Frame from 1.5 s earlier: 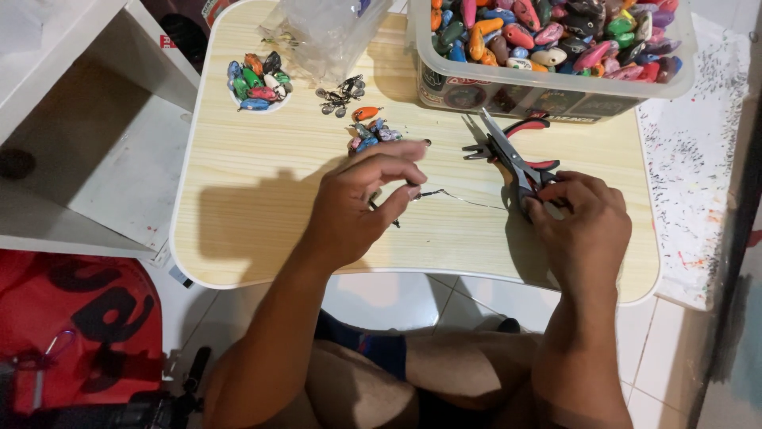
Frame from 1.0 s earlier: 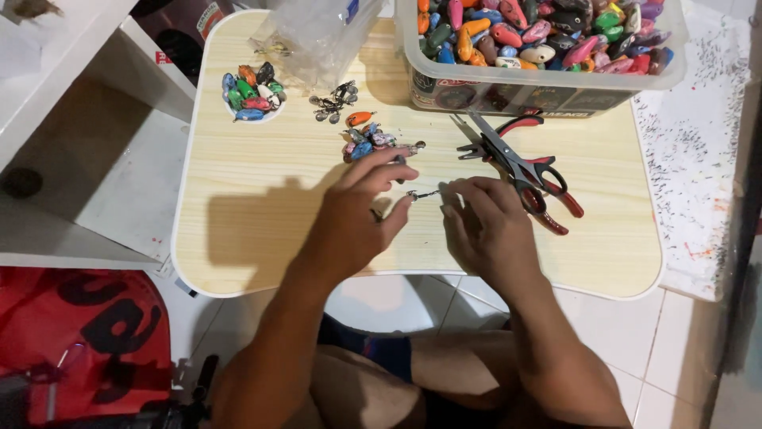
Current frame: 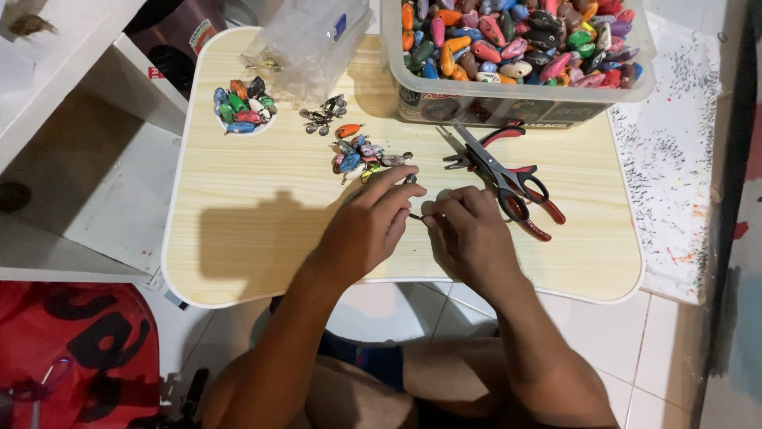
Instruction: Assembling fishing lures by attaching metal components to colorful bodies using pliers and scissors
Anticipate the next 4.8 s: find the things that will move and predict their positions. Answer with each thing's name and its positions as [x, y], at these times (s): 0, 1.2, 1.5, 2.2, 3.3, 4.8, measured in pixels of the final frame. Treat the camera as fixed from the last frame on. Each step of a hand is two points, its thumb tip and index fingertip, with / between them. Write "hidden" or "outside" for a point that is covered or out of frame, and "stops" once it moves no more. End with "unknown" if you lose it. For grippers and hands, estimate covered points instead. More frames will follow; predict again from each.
dark lure body: [411, 180] [396, 178] [380, 165] [351, 159] [335, 144] [360, 158]
thin metal wire: hidden [441, 212] [445, 206] [391, 162] [368, 167] [381, 173]
metal hook and spinner assembly: [414, 217] [369, 231] [369, 225] [361, 227] stops
left hand: [403, 210]/[423, 192] [400, 210]/[416, 189] [386, 199]/[401, 176] [353, 168]/[356, 141] [311, 145]/[329, 117] [339, 155]/[362, 135]
right hand: [429, 218]/[429, 211] [457, 217]/[451, 208] [503, 218]/[504, 214] [407, 164]/[406, 151] [383, 181]/[382, 166] [387, 179]/[388, 167]

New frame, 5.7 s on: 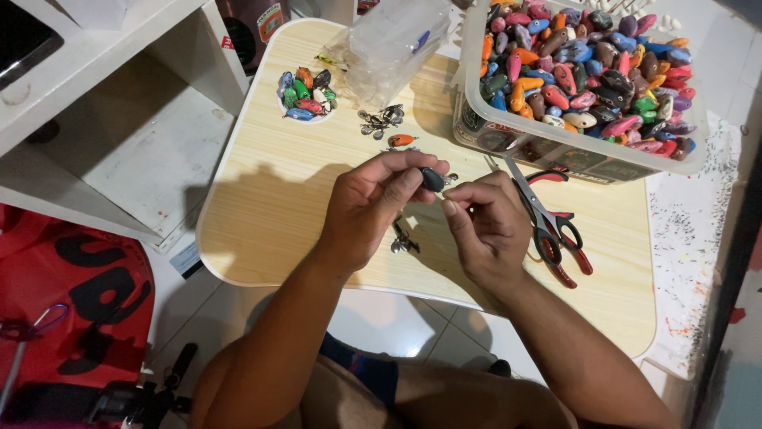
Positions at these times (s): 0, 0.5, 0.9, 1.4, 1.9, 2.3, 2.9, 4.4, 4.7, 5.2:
dark lure body: [431, 180] [435, 184] [435, 184] [438, 191] [434, 202] [432, 208] [447, 194] [460, 204] [485, 233] hidden
thin metal wire: [441, 197] [443, 198] [443, 199] hidden hidden hidden [455, 221] [465, 231] [493, 211] [508, 241]
left hand: [413, 173]/[432, 157] [420, 178]/[439, 164] [418, 177]/[437, 163] [423, 186]/[441, 174] [422, 198]/[432, 192] [423, 202]/[427, 198] [431, 189]/[452, 175] [473, 215]/[455, 196] [493, 249]/[480, 225] [490, 243]/[502, 237]
right hand: [447, 201]/[449, 190] [448, 201]/[450, 191] [448, 202]/[447, 195] [448, 204]/[450, 200] [437, 210]/[442, 204] [432, 219]/[435, 214] [463, 237]/[462, 221] [477, 250]/[473, 241] [486, 247]/[486, 236] [536, 253]/[539, 245]

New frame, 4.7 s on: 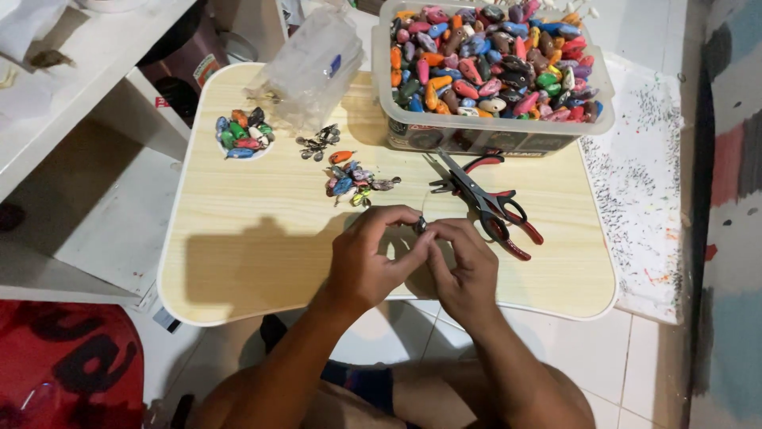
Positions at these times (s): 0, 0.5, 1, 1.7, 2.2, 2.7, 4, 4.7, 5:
dark lure body: [419, 225] hidden hidden [412, 239] [408, 238] [405, 245] [410, 238] [427, 225] [427, 228]
thin metal wire: [424, 204] [448, 228] [441, 232] [430, 239] [431, 239] [433, 248] [433, 237] hidden hidden
left hand: [430, 238]/[413, 219] [424, 233]/[430, 226] [411, 232]/[425, 225] [422, 240]/[425, 231] [415, 246]/[421, 237] [415, 251]/[421, 242] [415, 241]/[418, 233] [410, 230]/[412, 222] [404, 228]/[412, 223]
right hand: [427, 238]/[424, 227] [476, 233]/[477, 225] [436, 253]/[432, 221] [430, 240]/[430, 236] [440, 240]/[434, 240] [447, 248]/[441, 253] [448, 241]/[440, 230] [438, 231]/[436, 218] [433, 235]/[432, 218]

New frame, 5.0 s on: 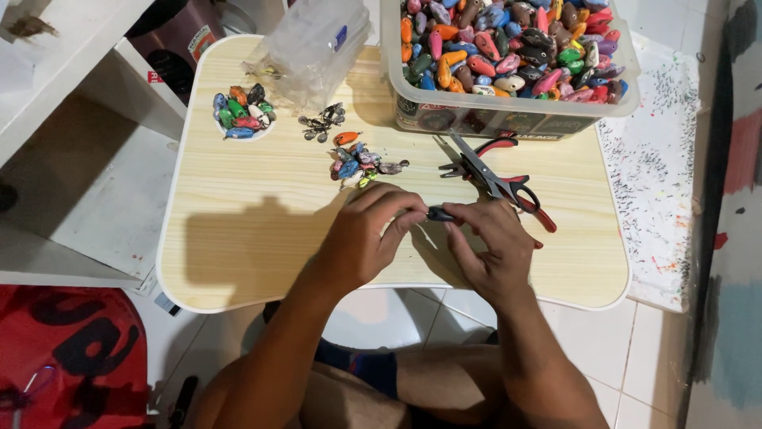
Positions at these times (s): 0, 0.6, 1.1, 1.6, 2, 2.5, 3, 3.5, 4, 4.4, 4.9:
dark lure body: [439, 214] [441, 223] [445, 221] [448, 216] [447, 216] [451, 215] [434, 228] [430, 235] [429, 238] [429, 237] hidden
thin metal wire: hidden hidden hidden hidden hidden [470, 205] [450, 218] [448, 220] stops
black-handled scissors: [492, 181] [492, 181] [487, 193] [479, 198] [499, 214] stops
left hand: [416, 215]/[424, 210] [417, 212]/[423, 199] [427, 221]/[431, 213] [433, 219]/[434, 213] [432, 222]/[432, 217] [433, 225]/[436, 216] [417, 218]/[436, 197] [427, 222]/[440, 216] [431, 231]/[437, 222] stops
right hand: [446, 222]/[445, 204] [447, 230]/[448, 216] [465, 225]/[465, 218] [467, 213]/[467, 207] [468, 212]/[467, 209] [473, 208]/[474, 206] [455, 220]/[455, 214] [447, 223]/[449, 217] [448, 226]/[447, 222] [453, 227]/[452, 226] [455, 230]/[454, 224]

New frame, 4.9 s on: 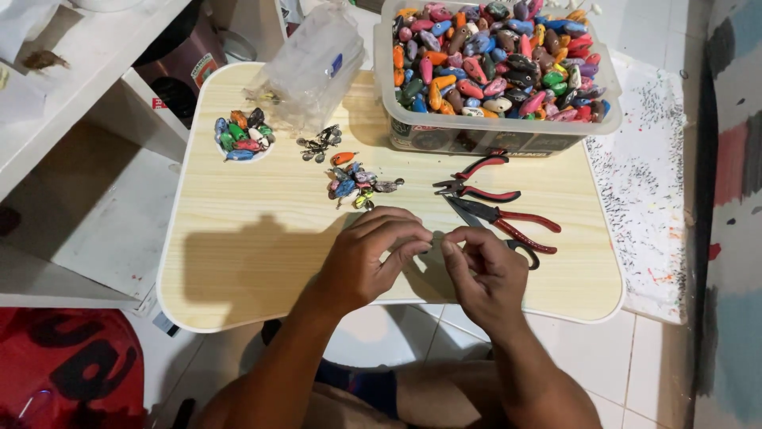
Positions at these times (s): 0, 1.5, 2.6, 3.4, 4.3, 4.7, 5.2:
dark lure body: hidden hidden hidden [418, 236] [393, 215] [408, 227] [418, 248]
thin metal wire: [437, 240] [438, 233] [435, 229] hidden [424, 192] stops
left hand: [424, 243]/[429, 237] [430, 241]/[431, 236] [423, 241]/[431, 235] [420, 244]/[399, 245] [386, 213]/[364, 213] [403, 228]/[377, 222] [410, 241]/[421, 232]
right hand: [446, 245]/[445, 240] [447, 234]/[446, 230] [443, 230]/[444, 225] [472, 260]/[463, 251] [427, 228]/[418, 219] [421, 243]/[422, 231] [432, 242]/[426, 238]

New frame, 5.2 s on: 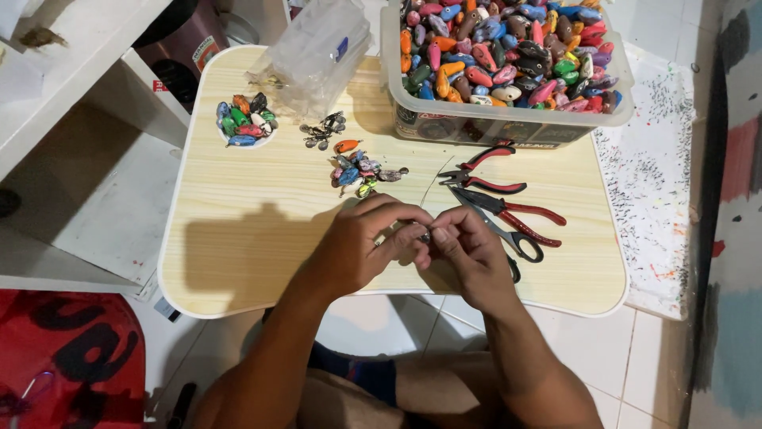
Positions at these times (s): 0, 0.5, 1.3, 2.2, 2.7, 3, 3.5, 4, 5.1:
dark lure body: [424, 237] [424, 240] [427, 239] [431, 238] [432, 241] [433, 243] [432, 238] [433, 239] [400, 212]
left hand: [417, 230]/[428, 220] [419, 229]/[422, 222] [421, 232]/[420, 235] [425, 245]/[438, 229] [423, 248]/[436, 229] [424, 251]/[437, 232] [420, 237]/[431, 217] [420, 238]/[432, 222] [407, 234]/[411, 200]
right hand: [438, 231]/[432, 227] [438, 245]/[438, 231] [433, 250]/[436, 234] [442, 254]/[451, 238] [439, 257]/[451, 237] [441, 260]/[453, 238] [438, 258]/[454, 248] [436, 259]/[458, 252] [528, 243]/[530, 204]

